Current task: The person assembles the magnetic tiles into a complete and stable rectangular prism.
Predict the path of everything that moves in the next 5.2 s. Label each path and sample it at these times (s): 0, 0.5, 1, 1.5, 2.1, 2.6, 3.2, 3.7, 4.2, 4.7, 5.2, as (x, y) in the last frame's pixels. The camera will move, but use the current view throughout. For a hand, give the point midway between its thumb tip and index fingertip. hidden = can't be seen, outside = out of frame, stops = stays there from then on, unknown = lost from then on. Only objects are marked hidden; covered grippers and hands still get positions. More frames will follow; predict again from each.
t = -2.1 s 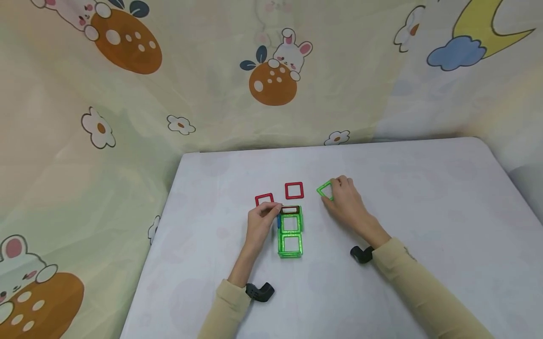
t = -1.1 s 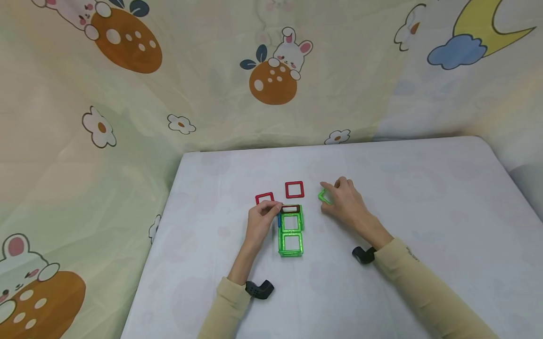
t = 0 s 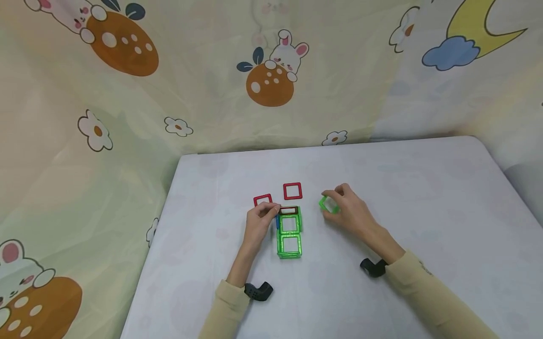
green square magnetic tile: (328, 204) (327, 211) (322, 220) (317, 232) (308, 243) (304, 244) (302, 244) (302, 243) (302, 243) (302, 243) (305, 240)
right hand: (326, 204) (325, 212) (322, 222) (317, 235) (307, 246) (304, 247) (303, 247) (303, 245) (306, 251) (301, 254) (309, 251)

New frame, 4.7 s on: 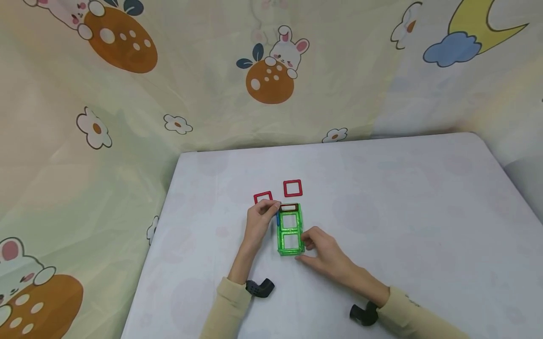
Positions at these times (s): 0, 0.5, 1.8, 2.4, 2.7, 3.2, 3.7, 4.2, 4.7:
green square magnetic tile: (302, 241) (305, 237) (315, 217) (313, 211) stops
green and blue magnetic tile box: (290, 230) (293, 227) (303, 222) stops
left hand: (281, 204) (281, 204) (283, 215) (285, 220) (286, 220) (286, 219) (272, 209) (269, 202) (266, 205)
right hand: (301, 252) (309, 249) (326, 221) (324, 212) (327, 211) (321, 218) stops

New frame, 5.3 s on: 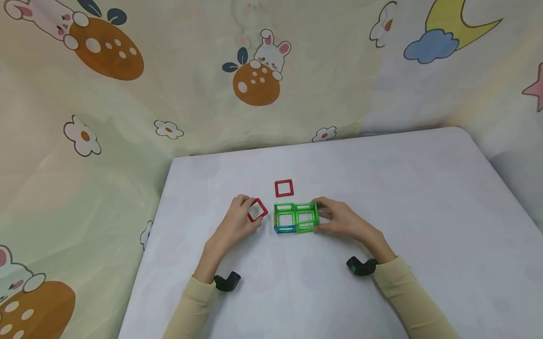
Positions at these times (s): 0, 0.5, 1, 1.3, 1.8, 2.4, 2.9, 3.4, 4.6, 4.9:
red square magnetic tile: (256, 210) (273, 210) (299, 209) (304, 210) (307, 213) stops
red square magnetic tile: (284, 188) (284, 188) (284, 188) (284, 188) (284, 188) (284, 188) (284, 188) (286, 189) (279, 191) (273, 193)
left hand: (260, 212) (278, 212) (304, 212) (309, 213) (313, 217) (313, 218) (306, 205) (290, 187) (285, 192) (278, 193)

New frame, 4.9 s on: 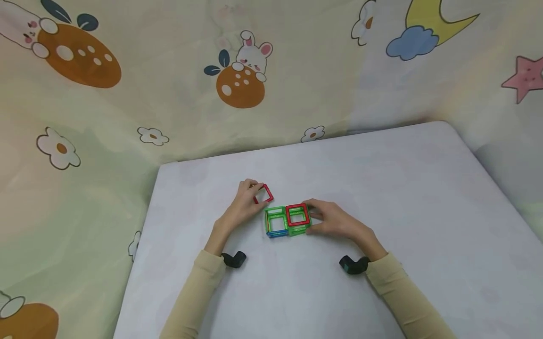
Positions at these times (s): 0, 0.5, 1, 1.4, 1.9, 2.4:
red square magnetic tile: (263, 195) (256, 197) (270, 212) (275, 217) stops
left hand: (267, 195) (262, 197) (277, 215) (282, 220) (282, 221) (272, 225)

